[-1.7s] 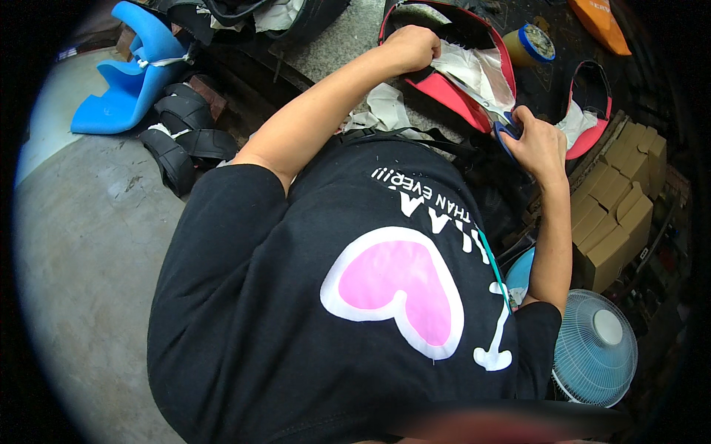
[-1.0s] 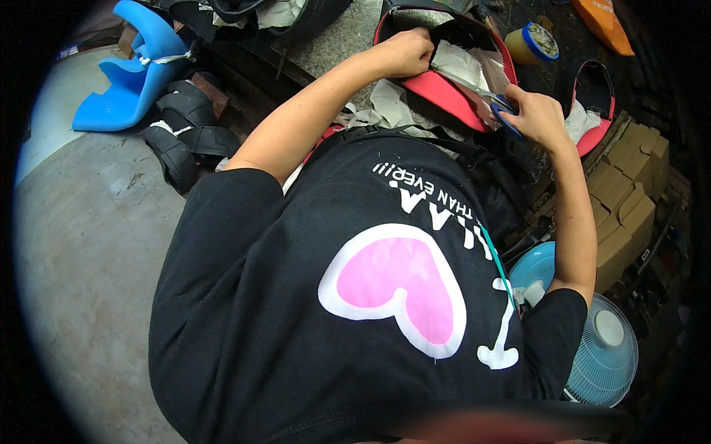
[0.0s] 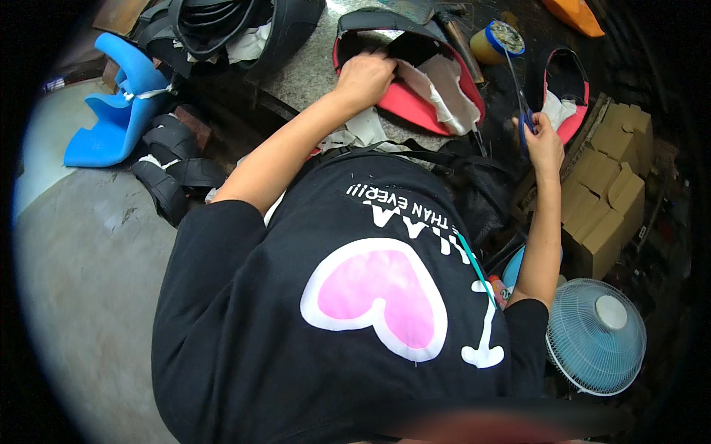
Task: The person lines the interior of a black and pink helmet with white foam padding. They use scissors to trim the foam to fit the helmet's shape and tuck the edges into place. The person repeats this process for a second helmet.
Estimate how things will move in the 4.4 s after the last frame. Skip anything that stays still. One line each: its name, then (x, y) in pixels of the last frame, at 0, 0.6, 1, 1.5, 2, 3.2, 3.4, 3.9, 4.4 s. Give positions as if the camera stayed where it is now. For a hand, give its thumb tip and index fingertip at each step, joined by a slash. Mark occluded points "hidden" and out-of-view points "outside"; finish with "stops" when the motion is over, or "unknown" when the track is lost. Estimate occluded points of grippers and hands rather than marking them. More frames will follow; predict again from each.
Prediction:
blue-handled scissors: (520, 102) (507, 123) stops
black and pink shell with white lining: (411, 71) (403, 50) (408, 50) (408, 52) (406, 55) (402, 61) (412, 56) (420, 39) (420, 39)
yellow glue jar with blue rim: (497, 42) (497, 42) (497, 42) (497, 42) (497, 42) (497, 42) (497, 42) (511, 44) (503, 41)
left hand: (391, 76)/(388, 68) (393, 61)/(390, 55) (391, 57)/(389, 54) (393, 67)/(394, 57) (373, 74)/(372, 70) (383, 98)/(393, 84) (395, 96)/(395, 85) (506, 64)/(522, 37) (504, 45)/(506, 22)
right hand: (517, 120)/(532, 123) (436, 90)/(445, 66) (404, 86)/(403, 80) (395, 100)/(395, 93) (396, 94)/(388, 77) (443, 57)/(435, 47) (445, 49)/(441, 36) (515, 67)/(542, 52) (517, 69)/(511, 52)

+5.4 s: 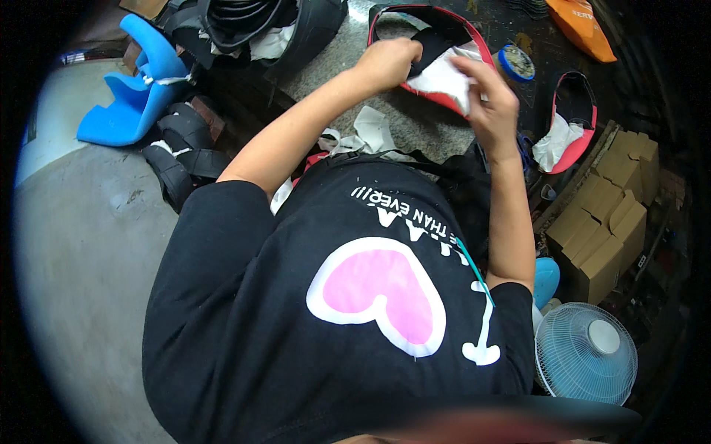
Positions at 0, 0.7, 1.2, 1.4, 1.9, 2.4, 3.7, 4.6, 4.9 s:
black and pink shell with white lining: (431, 60) (421, 67) (421, 65) (419, 65) (419, 66) (412, 68) (396, 70) (419, 85) (419, 84)
left hand: (407, 58)/(415, 57) (399, 79)/(400, 69) (393, 74)/(398, 60) (392, 74)/(397, 61) (392, 75)/(399, 62) (379, 66)/(397, 56) (516, 79)/(531, 59) (438, 77)/(433, 62) (434, 60)/(432, 52)
right hand: (474, 84)/(458, 63) (407, 105)/(412, 89) (397, 100)/(405, 80) (397, 107)/(402, 92) (397, 107)/(406, 84) (459, 83)/(464, 54) (530, 111)/(521, 99) (469, 78)/(498, 54) (451, 75)/(471, 53)

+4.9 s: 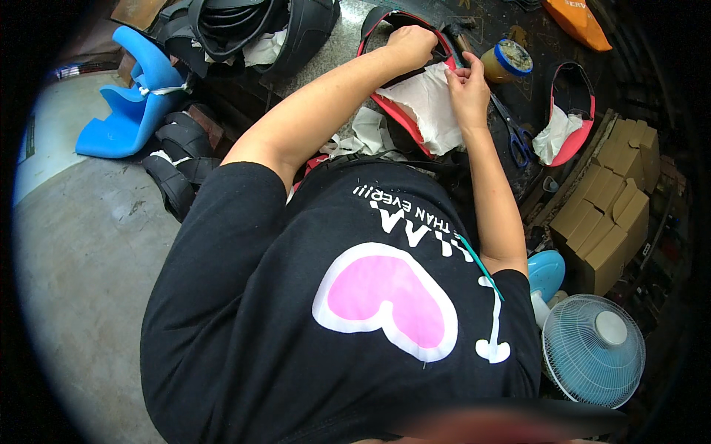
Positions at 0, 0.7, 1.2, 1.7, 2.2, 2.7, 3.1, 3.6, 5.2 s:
black and pink shell with white lining: (416, 82) (417, 83) (416, 82) (414, 83) (413, 85) (417, 81) (556, 117) (548, 125) (541, 125)
left hand: (429, 57)/(427, 49) (432, 53)/(430, 48) (431, 51)/(428, 47) (430, 48)/(427, 46) (432, 48)/(428, 48) (443, 55)/(436, 51) (489, 112)/(502, 97) (412, 122)/(418, 111) (422, 114)/(420, 89)
right hand: (447, 71)/(466, 48) (434, 77)/(440, 59) (428, 80)/(442, 63) (425, 80)/(431, 60) (425, 94)/(432, 76) (458, 89)/(487, 58) (588, 157)/(614, 161) (560, 147)/(597, 160) (457, 136)/(484, 106)

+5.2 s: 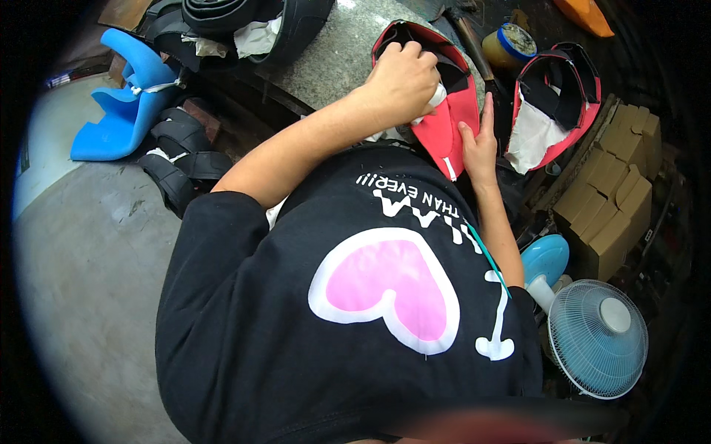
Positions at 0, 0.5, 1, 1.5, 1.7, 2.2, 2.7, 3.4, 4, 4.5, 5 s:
left hand: (425, 99)/(423, 74) (456, 80)/(466, 70) (429, 131)/(445, 97) (433, 102)/(445, 71) (431, 105)/(444, 66) (443, 104)/(459, 68) (442, 103)/(458, 68) (441, 117)/(459, 73) (443, 103)/(459, 71) (451, 92)/(454, 82) (448, 96)/(452, 80)
right hand: (461, 121)/(488, 90) (448, 117)/(484, 90) (491, 103)/(502, 72) (460, 95)/(462, 87) (472, 97)/(471, 95) (463, 87)/(468, 90) (479, 88)/(477, 91) (457, 84)/(463, 96) (471, 85)/(474, 84) stops

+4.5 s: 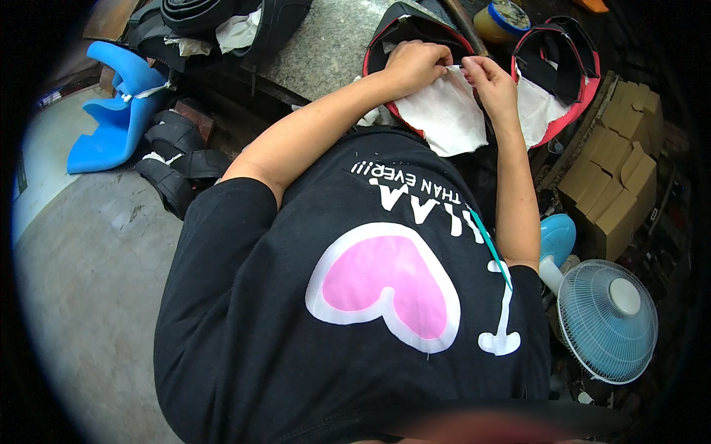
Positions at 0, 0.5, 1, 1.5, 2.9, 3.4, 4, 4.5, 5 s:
left hand: (444, 71)/(447, 61) (442, 75)/(445, 59) (436, 68)/(433, 59) (432, 81)/(426, 73) (447, 67)/(442, 67) (444, 69)/(442, 57) (440, 59)/(438, 55) (442, 64)/(441, 56) (453, 64)/(450, 53)
right hand: (461, 65)/(463, 61) (463, 67)/(465, 65) (464, 90)/(459, 84) (445, 86)/(447, 80) (457, 71)/(464, 64) (451, 67)/(449, 66) (445, 67)/(450, 69) (444, 68)/(453, 68) (455, 64)/(458, 59)

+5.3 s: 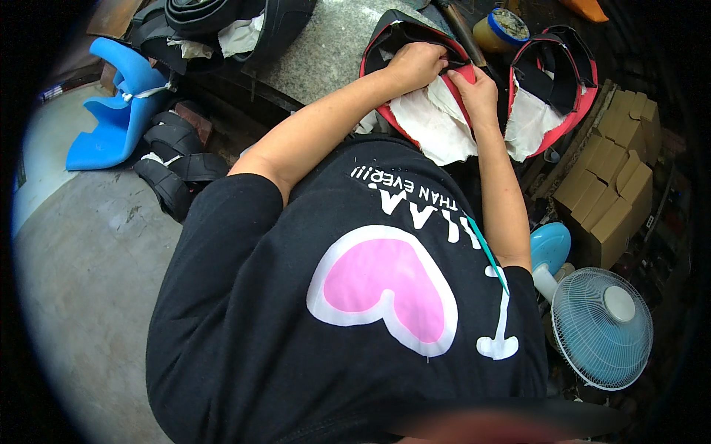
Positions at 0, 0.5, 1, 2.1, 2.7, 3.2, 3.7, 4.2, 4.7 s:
left hand: (446, 63)/(441, 58) (449, 66)/(441, 59) (449, 64)/(444, 60) (443, 68)/(439, 63) (454, 74)/(449, 59) (457, 65)/(449, 59) (456, 76)/(452, 65) (450, 78)/(452, 60) (448, 82)/(448, 74)
right hand: (452, 72)/(456, 69) (456, 67)/(459, 63) (455, 70)/(455, 64) (451, 76)/(458, 77) (465, 73)/(472, 76) (464, 69)/(475, 72) (467, 74)/(476, 68) (468, 75)/(462, 60) (464, 80)/(463, 74)

